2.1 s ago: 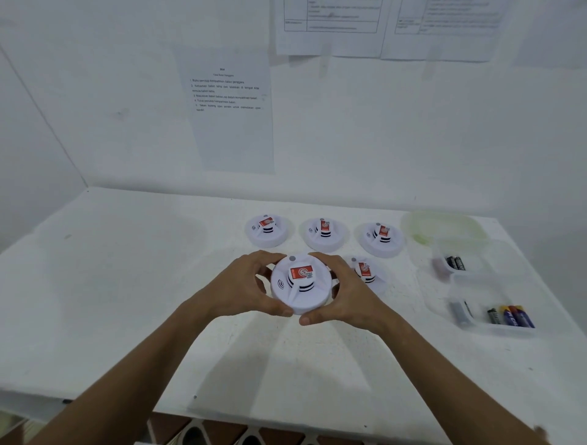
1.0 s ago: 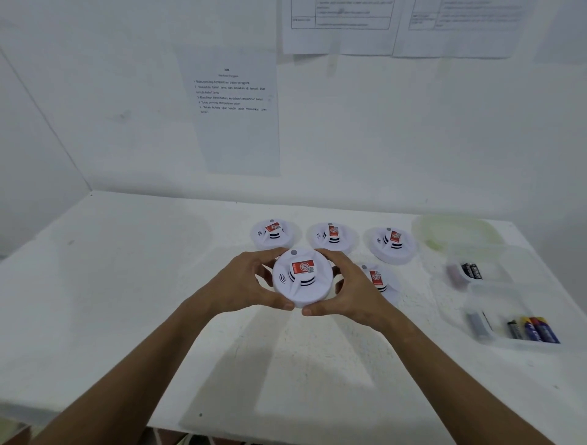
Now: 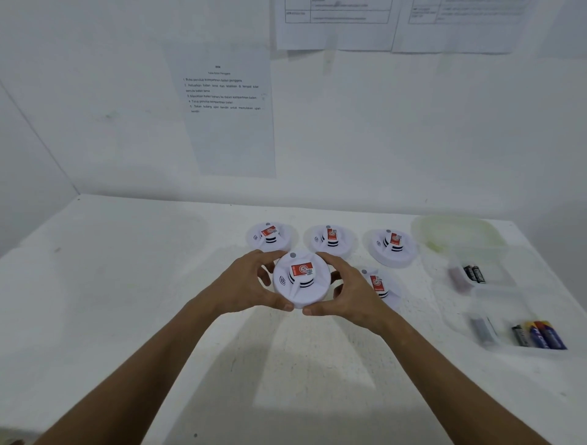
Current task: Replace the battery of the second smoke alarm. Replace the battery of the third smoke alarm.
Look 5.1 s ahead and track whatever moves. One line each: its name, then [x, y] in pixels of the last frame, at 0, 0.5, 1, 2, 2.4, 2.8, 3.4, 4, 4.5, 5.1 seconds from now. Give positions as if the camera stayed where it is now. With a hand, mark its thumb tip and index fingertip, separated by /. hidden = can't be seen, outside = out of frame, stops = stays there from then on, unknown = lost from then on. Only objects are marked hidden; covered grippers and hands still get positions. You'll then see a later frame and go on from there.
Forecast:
white round smoke alarm: [269, 237] [269, 237] [269, 237] [269, 237] [270, 235] [321, 226] [464, 265] [486, 280] [484, 289] [483, 304]
white plastic cover plate: hidden hidden hidden hidden hidden hidden [459, 261] [482, 275] [481, 286] [479, 300]
left hand: [295, 304]/[296, 253] [292, 301]/[292, 254] [291, 308]/[292, 268] [257, 254]/[249, 220] [262, 255]/[261, 235] [317, 245]/[315, 203] [457, 304]/[442, 228] [486, 300]/[474, 248] [489, 314]/[463, 271] [504, 335]/[455, 280]
right hand: [303, 307]/[312, 256] [302, 305]/[309, 259] [297, 312]/[306, 267] [275, 252]/[281, 221] [273, 257]/[279, 216] [318, 258]/[321, 198] [471, 315]/[461, 243] [484, 325]/[474, 248] [483, 331]/[472, 257] [484, 347]/[468, 272]

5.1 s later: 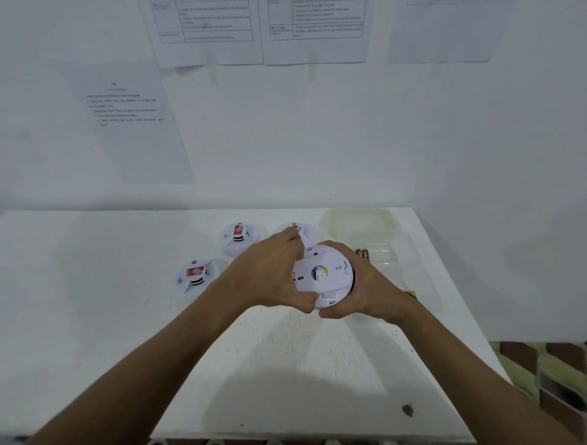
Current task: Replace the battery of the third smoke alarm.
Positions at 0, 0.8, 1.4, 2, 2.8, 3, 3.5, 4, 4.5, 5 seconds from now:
white round smoke alarm: [322, 276] [338, 273] [342, 297] [330, 293] [338, 288] [347, 279] [375, 268] [417, 249] [441, 241] [439, 252]
white plastic cover plate: [320, 273] [303, 264] [281, 328] [287, 329] stops
blue and yellow battery: hidden [315, 280] [322, 295] [310, 293] [319, 288] [328, 276] [358, 265] [401, 242] [384, 249] [405, 259]
blue and yellow battery: hidden [324, 278] [331, 296] [318, 293] [327, 288] [337, 277] [367, 267] [411, 246] [438, 238] [436, 249]
left hand: [319, 298]/[300, 259] [303, 290]/[287, 263] [282, 348]/[268, 324] [309, 310]/[314, 275] [321, 276]/[329, 249] [332, 293]/[339, 255] [360, 269]/[370, 242] [392, 252]/[395, 242] [372, 236]/[372, 234] [387, 236]/[391, 230]
right hand: [322, 313]/[316, 251] [330, 310]/[330, 249] [343, 340]/[338, 274] [328, 332]/[323, 266] [337, 323]/[330, 260] [347, 312]/[340, 254] [375, 302]/[366, 247] [416, 282]/[410, 231] [439, 273]/[436, 225] [438, 285]/[434, 234]

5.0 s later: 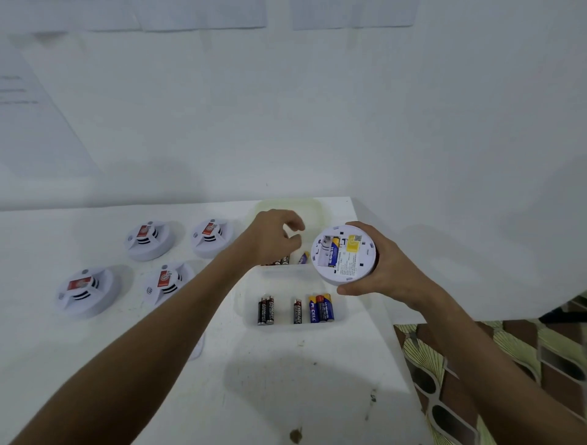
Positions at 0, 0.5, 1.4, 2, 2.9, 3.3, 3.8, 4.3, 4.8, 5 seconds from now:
white round smoke alarm: [343, 254] [334, 257] [328, 258] [346, 251] [358, 285] [360, 292] [345, 288] [342, 286] [335, 279] [344, 285]
blue and yellow battery: [334, 252] [323, 256] [314, 253] [292, 253] [320, 257] stops
black and silver battery: [297, 310] [297, 310] [297, 310] [297, 310] [298, 303] [298, 286] [319, 272] [319, 281] [313, 277] [324, 283]
left hand: [296, 234]/[302, 228] [318, 265]/[326, 237] [321, 259]/[313, 237] [300, 251]/[295, 241] [308, 316]/[296, 307] [303, 287]/[300, 276] [322, 277]/[322, 266] [320, 293]/[319, 272] [306, 269]/[303, 259] [281, 294]/[274, 276]
right hand: [340, 291]/[339, 233] [332, 297]/[329, 232] [327, 299]/[320, 238] [340, 287]/[344, 231] [353, 329]/[354, 263] [356, 336]/[356, 269] [338, 329]/[338, 261] [336, 329]/[333, 263] [332, 323]/[329, 255] [342, 328]/[339, 262]

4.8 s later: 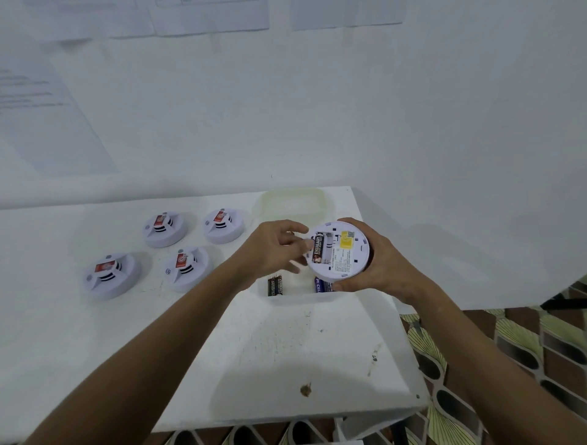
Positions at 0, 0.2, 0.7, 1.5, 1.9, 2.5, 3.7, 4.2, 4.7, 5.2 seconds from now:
white round smoke alarm: [338, 250] [346, 257] [352, 262] [338, 256] [306, 259] [233, 273] [230, 278] [184, 279] [96, 262] [46, 266]
white plastic cover plate: [182, 316] [182, 316] [182, 316] [182, 316] [182, 316] [182, 316] [189, 322] [124, 276] [71, 261] [32, 263]
black and silver battery: [317, 248] [328, 254] [334, 259] [320, 252] [284, 263] [206, 279] [200, 286] [147, 295] hidden hidden
black and silver battery: [279, 285] [279, 285] [282, 285] [285, 240] [291, 248] [221, 275] [219, 281] [170, 287] hidden hidden
left hand: [311, 242]/[308, 235] [288, 269]/[281, 255] [289, 282]/[279, 271] [293, 241]/[283, 238] [300, 244]/[293, 234] [220, 305]/[225, 255] [187, 339]/[177, 306] [126, 301]/[121, 267] [70, 285]/[79, 242] [32, 284]/[41, 246]
right hand: [336, 289]/[331, 230] [344, 294]/[341, 237] [352, 300]/[349, 242] [337, 295]/[334, 234] [305, 298]/[298, 236] [243, 312]/[224, 250] [242, 319]/[220, 258] [195, 320]/[173, 257] [96, 300]/[89, 239] [46, 302]/[46, 242]

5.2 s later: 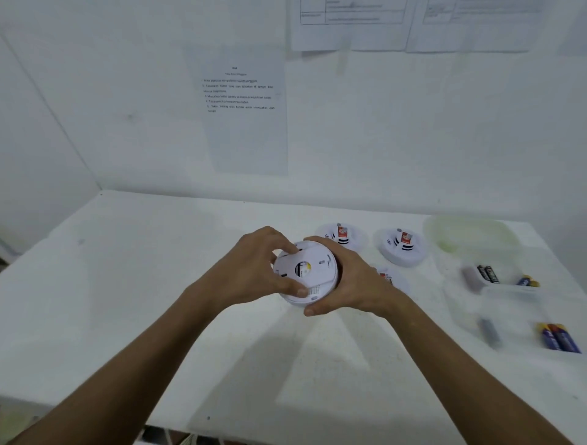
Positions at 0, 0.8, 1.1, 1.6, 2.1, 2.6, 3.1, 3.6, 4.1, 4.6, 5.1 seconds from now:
white round smoke alarm: [307, 273] [298, 271] [299, 275] [308, 265] [299, 265] [298, 256] [293, 246] [296, 238] [299, 233] [297, 227] [296, 225]
white plastic cover plate: [304, 269] [300, 267] [302, 269] [313, 261] hidden hidden hidden hidden hidden hidden hidden
left hand: [306, 291]/[299, 251] [288, 294]/[295, 245] [280, 296]/[295, 252] [283, 293]/[292, 244] [281, 271]/[284, 235] [286, 278]/[292, 231] [286, 274]/[296, 222] [288, 264]/[296, 216] [291, 259]/[298, 212] [289, 255]/[292, 204] [288, 249]/[296, 206]
right hand: [306, 310]/[299, 247] [298, 306]/[292, 244] [305, 310]/[290, 248] [305, 303]/[304, 243] [299, 297]/[297, 241] [303, 292]/[302, 234] [295, 276]/[294, 222] [300, 267]/[298, 217] [303, 261]/[300, 213] [302, 257]/[301, 208] [301, 255]/[300, 207]

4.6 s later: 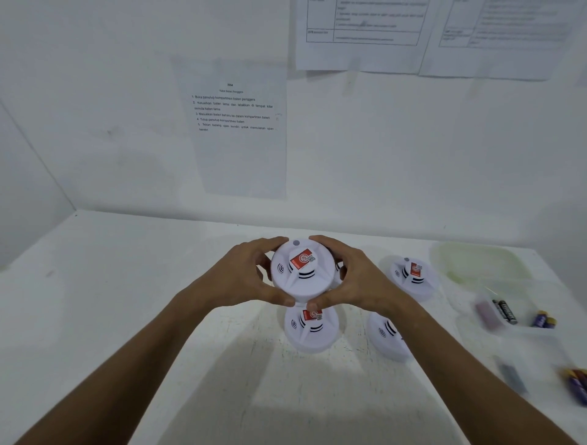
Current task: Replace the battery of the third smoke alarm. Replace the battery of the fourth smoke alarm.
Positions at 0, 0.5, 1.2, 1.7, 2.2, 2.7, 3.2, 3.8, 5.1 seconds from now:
white round smoke alarm: [303, 269] [300, 266] [301, 261] [298, 259] [288, 246] [279, 246] [275, 259] [269, 263] [284, 258]
white round smoke alarm: [345, 268] [345, 268] [345, 268] [345, 268] [345, 268] [345, 268] [345, 268] [345, 268] [377, 256]
left hand: [295, 304]/[296, 241] [294, 297]/[302, 246] [294, 294]/[301, 240] [294, 290]/[300, 239] [285, 277]/[292, 231] [279, 275]/[284, 235] [275, 286]/[274, 254] [264, 291]/[262, 260] [373, 281]/[366, 229]
right hand: [308, 304]/[306, 245] [307, 301]/[305, 244] [307, 298]/[306, 240] [307, 297]/[305, 240] [296, 284]/[298, 227] [286, 280]/[288, 237] [283, 289]/[285, 255] [273, 297]/[281, 262] [373, 291]/[373, 230]

